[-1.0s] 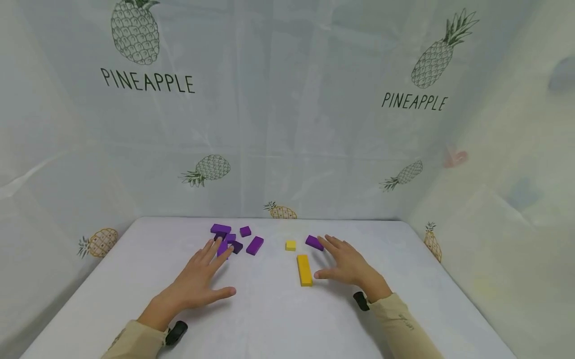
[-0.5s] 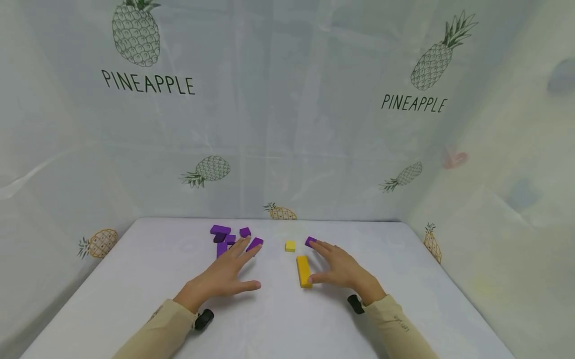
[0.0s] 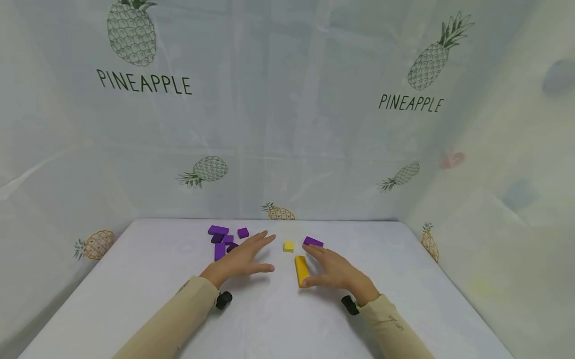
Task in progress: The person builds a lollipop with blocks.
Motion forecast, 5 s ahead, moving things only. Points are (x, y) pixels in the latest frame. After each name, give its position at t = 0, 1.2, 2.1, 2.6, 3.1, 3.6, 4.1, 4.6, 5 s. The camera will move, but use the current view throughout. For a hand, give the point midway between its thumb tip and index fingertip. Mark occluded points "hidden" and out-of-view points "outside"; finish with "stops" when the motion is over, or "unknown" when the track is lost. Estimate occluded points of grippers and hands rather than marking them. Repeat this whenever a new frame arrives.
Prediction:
long yellow block: (302, 271) (302, 271) (296, 278) (288, 288) (283, 295) (279, 301) (278, 304) (276, 304) (272, 307)
small yellow block: (288, 246) (289, 246) (284, 254) (278, 264) (277, 271) (276, 275) (275, 278) (274, 280) (271, 281)
left hand: (275, 255) (290, 251) (284, 258) (278, 268) (277, 277) (276, 281) (275, 283) (274, 285) (271, 287)

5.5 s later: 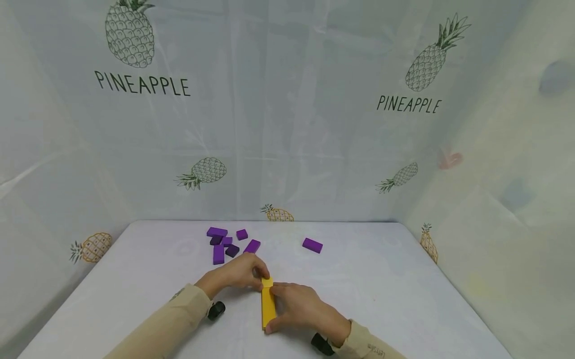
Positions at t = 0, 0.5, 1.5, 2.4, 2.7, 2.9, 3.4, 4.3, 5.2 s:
purple rectangular block: (252, 248) (252, 248) (252, 248) (252, 248) (254, 248) (258, 252) (264, 262) (266, 272) (267, 272)
left hand: (266, 289) (266, 289) (255, 257) (254, 253) (254, 255) (256, 257) (261, 267) (264, 278) (263, 278)

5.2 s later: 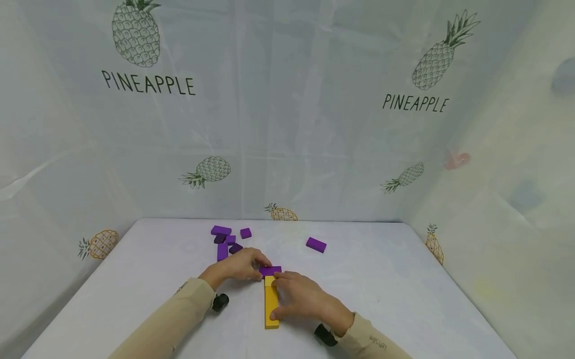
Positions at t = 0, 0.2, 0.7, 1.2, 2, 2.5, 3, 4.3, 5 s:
small dark purple block: (236, 249) (236, 249) (236, 249) (236, 249) (239, 250) (259, 254) (271, 259) (276, 263) (275, 262)
left hand: (267, 277) (267, 277) (266, 276) (245, 255) (241, 255) (261, 258) (274, 262) (278, 264) (242, 248)

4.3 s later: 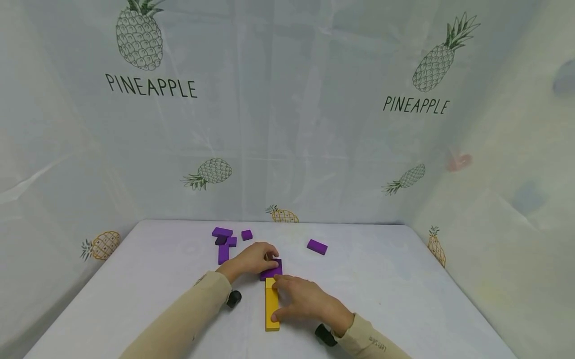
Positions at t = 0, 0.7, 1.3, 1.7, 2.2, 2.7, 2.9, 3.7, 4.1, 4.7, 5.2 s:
small violet block: (232, 241) (232, 241) (232, 241) (232, 243) (242, 251) (249, 257) (250, 258) (258, 256) (264, 261) stops
left hand: (279, 266) (243, 250) (235, 246) (234, 249) (242, 255) (249, 260) (250, 261) (259, 260) (265, 263) (266, 266) (266, 268)

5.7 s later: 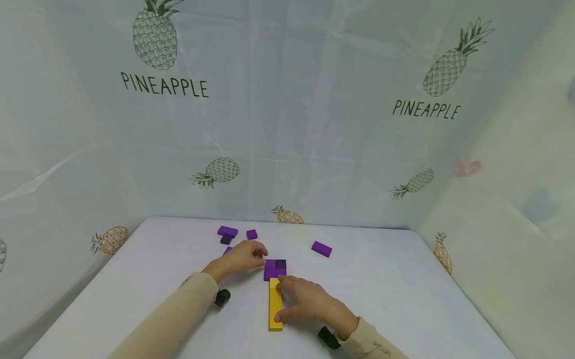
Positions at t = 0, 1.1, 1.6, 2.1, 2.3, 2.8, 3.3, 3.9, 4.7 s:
purple rectangular block: (227, 253) (228, 257) (228, 257) (242, 260) (248, 261) (259, 261) stops
left hand: (266, 263) (229, 263) (228, 263) (242, 266) (250, 267) (261, 267) stops

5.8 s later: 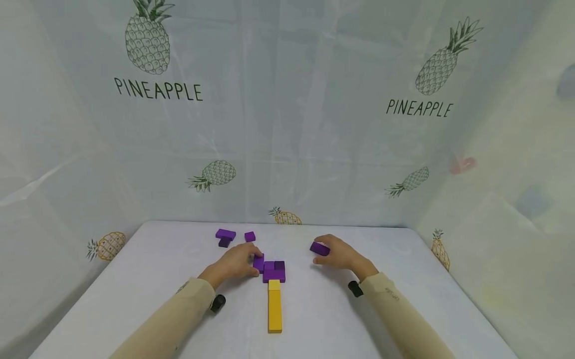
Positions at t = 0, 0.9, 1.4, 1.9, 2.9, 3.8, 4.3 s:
purple rectangular block: (320, 249) (317, 254) (316, 254) (307, 261) (291, 263) stops
right hand: (316, 254) (319, 260) (316, 260) (308, 265) (290, 268) stops

